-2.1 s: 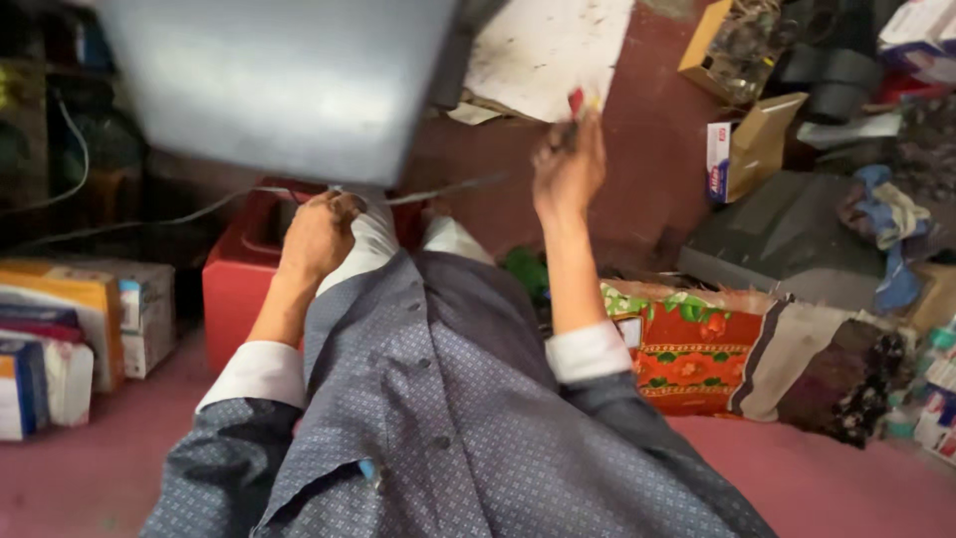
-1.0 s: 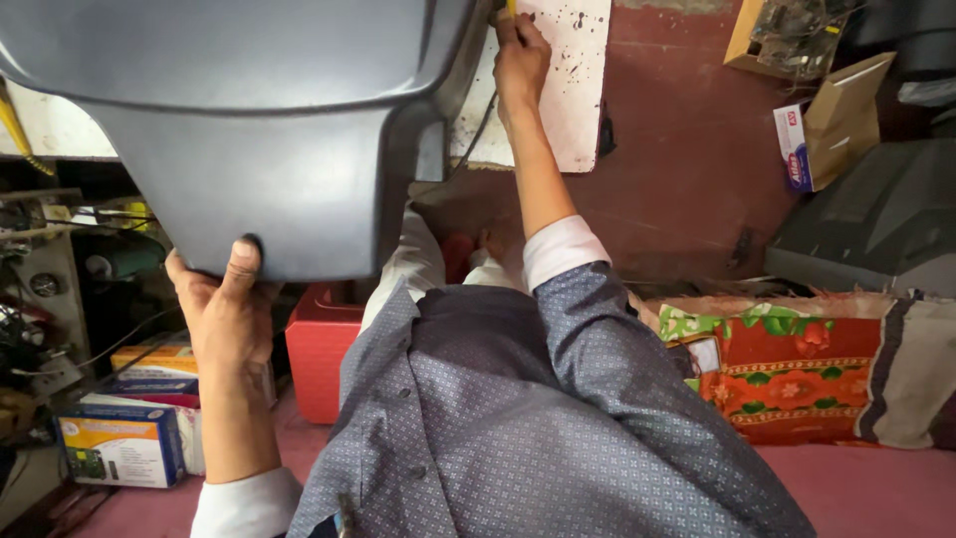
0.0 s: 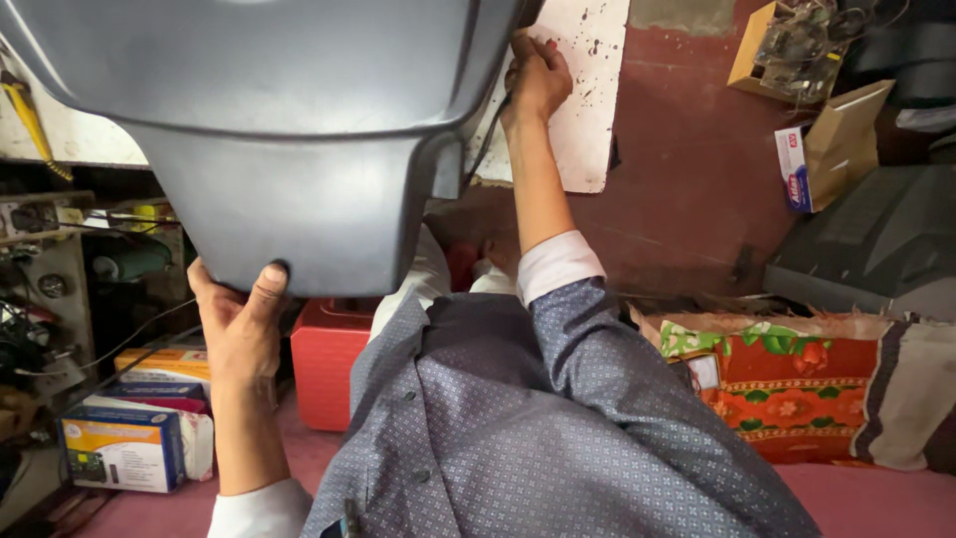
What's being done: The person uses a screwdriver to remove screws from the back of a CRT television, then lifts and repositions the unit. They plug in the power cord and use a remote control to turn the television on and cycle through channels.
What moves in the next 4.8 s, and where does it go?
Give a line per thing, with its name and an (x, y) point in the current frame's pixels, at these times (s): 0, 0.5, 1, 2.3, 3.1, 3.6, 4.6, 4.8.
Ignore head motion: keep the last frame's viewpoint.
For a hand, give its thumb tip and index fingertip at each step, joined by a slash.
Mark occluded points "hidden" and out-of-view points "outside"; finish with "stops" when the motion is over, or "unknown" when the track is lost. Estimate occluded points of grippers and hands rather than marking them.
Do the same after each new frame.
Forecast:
gray CRT television: (269, 90) (268, 73) (273, 80) (276, 70) (266, 35) (341, 11) outside outside
black AV cable with red and yellow plugs: (496, 120) (511, 110) (513, 126) (508, 127) (504, 102) (483, 139) hidden hidden
left hand: (281, 266)/(225, 238) (279, 269)/(229, 243) (292, 266)/(244, 242) (288, 267)/(242, 246) (287, 271)/(238, 246) (293, 265)/(264, 239) (303, 205)/(258, 161) (296, 200)/(186, 120)
right hand: (518, 32)/(521, 38) (555, 26)/(555, 29) (537, 38)/(532, 39) (531, 28)/(538, 10) (534, 14)/(530, 10) outside outside outside

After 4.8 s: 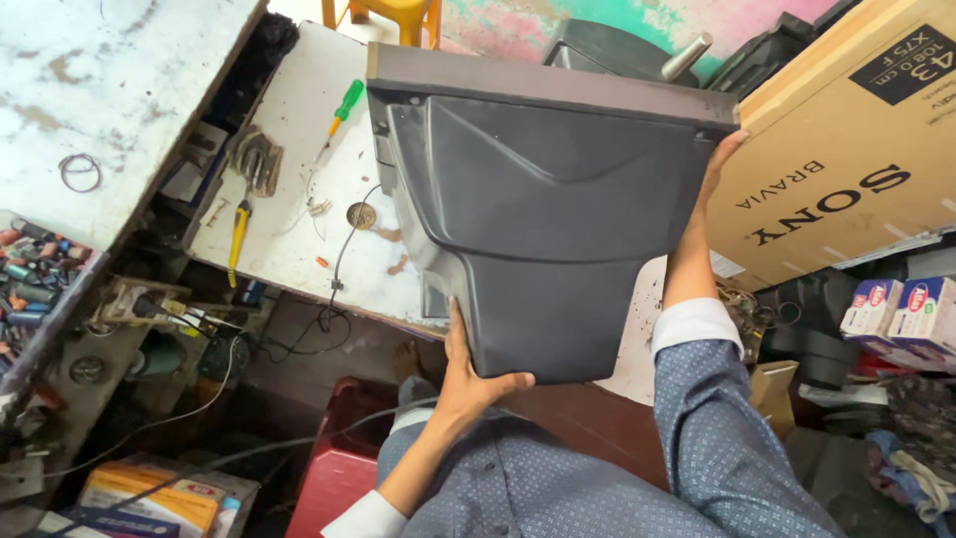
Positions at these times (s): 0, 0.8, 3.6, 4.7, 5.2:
gray CRT television: (545, 209) (545, 203) (578, 174) (503, 299) (503, 299)
black remote control with blue buttons: hidden hidden outside (796, 351) (790, 192)
left hand: (530, 382)/(445, 301) (497, 369)/(429, 275) (46, 409)/outside (668, 283)/(671, 270) (633, 178)/(637, 184)
right hand: (735, 135)/(722, 115) (744, 153)/(701, 125) (710, 164)/(714, 158) (812, 350)/(784, 336) (793, 204)/(779, 185)

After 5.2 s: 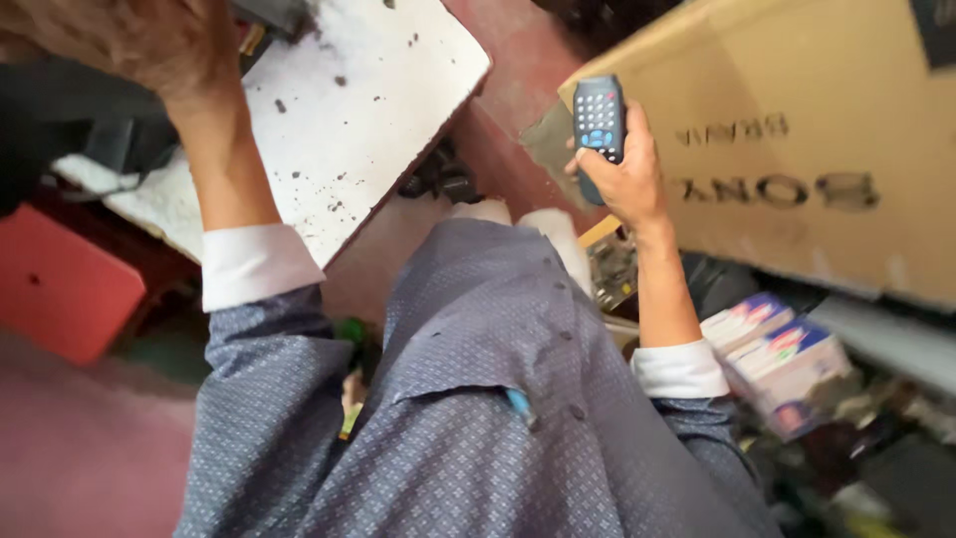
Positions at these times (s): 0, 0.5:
black remote control with blue buttons: (599, 134) outside
right hand: (586, 157)/(599, 116) outside

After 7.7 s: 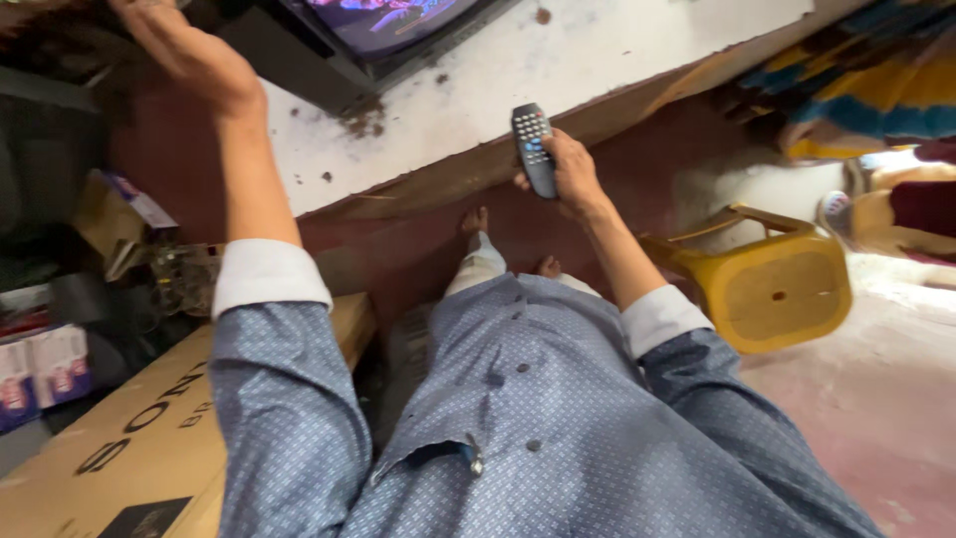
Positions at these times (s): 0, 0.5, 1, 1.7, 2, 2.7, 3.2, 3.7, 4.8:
black remote control with blue buttons: (535, 149) (527, 147) (456, 159) (456, 116) stops
right hand: (548, 137)/(529, 140) (542, 135)/(520, 135) (459, 183)/(461, 133) (553, 7)/outside outside (547, 9)/outside (539, 10)/outside (540, 6)/outside outside

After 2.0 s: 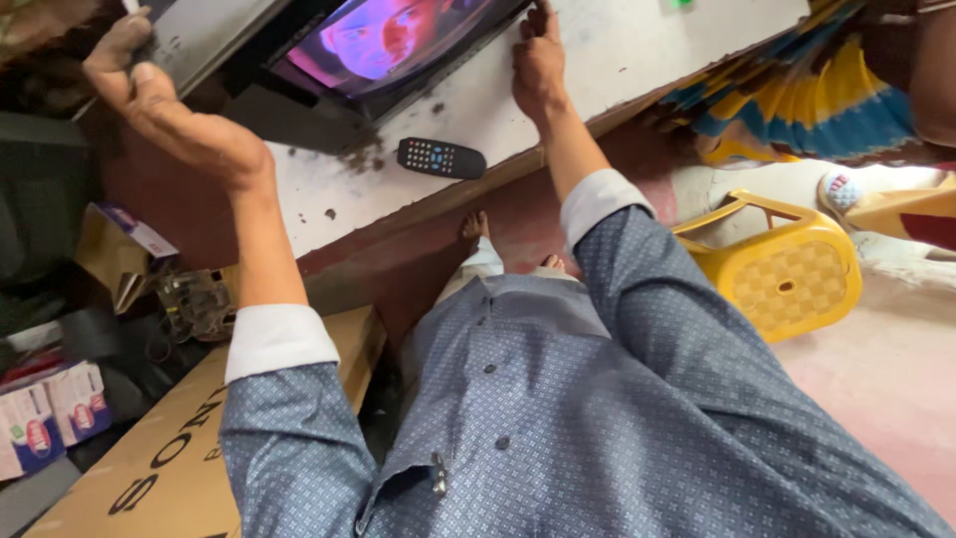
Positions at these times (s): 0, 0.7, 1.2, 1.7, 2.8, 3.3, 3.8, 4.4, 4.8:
left hand: (137, 98)/(146, 38) (142, 94)/(150, 38) (136, 105)/(119, 22) (147, 95)/(104, 22) (146, 66)/(109, 11) (147, 75)/(94, 40) (168, 74)/(105, 44) (167, 58)/(130, 6) (165, 66)/(135, 17)
right hand: (510, 33)/outside (512, 46)/outside (505, 48)/outside (506, 44)/outside (512, 23)/outside outside outside outside outside

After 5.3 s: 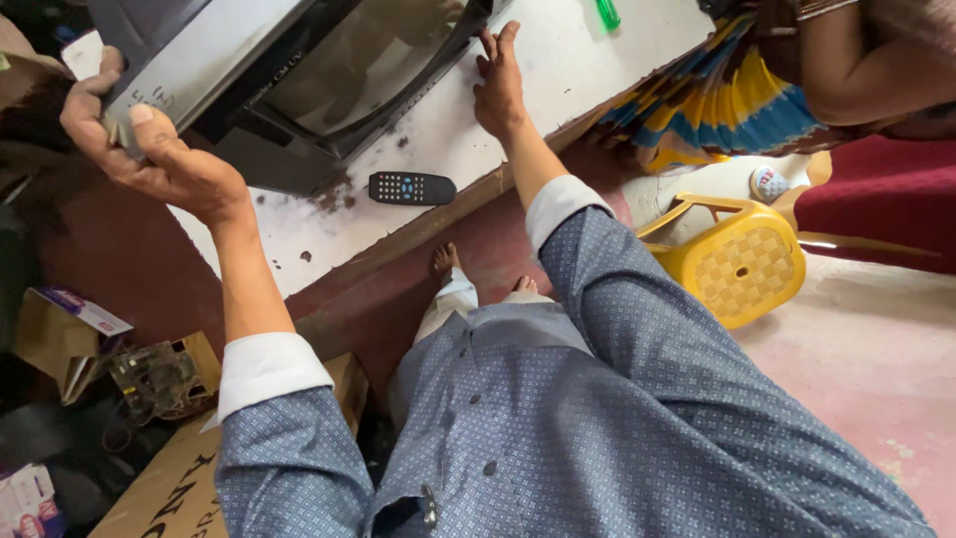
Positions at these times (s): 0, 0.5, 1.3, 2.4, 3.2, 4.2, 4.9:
left hand: (139, 126)/(112, 83) (134, 124)/(104, 82) (119, 129)/(37, 83) (147, 123)/(148, 65) (143, 151)/(150, 82) (105, 170)/(119, 122) (112, 168)/(127, 123)
right hand: (524, 5)/(481, 6) (524, 73)/(497, 80) (476, 140)/(478, 125) (489, 147)/(492, 131) (501, 148)/(505, 132) (449, 185)/(471, 115) (453, 190)/(459, 139)

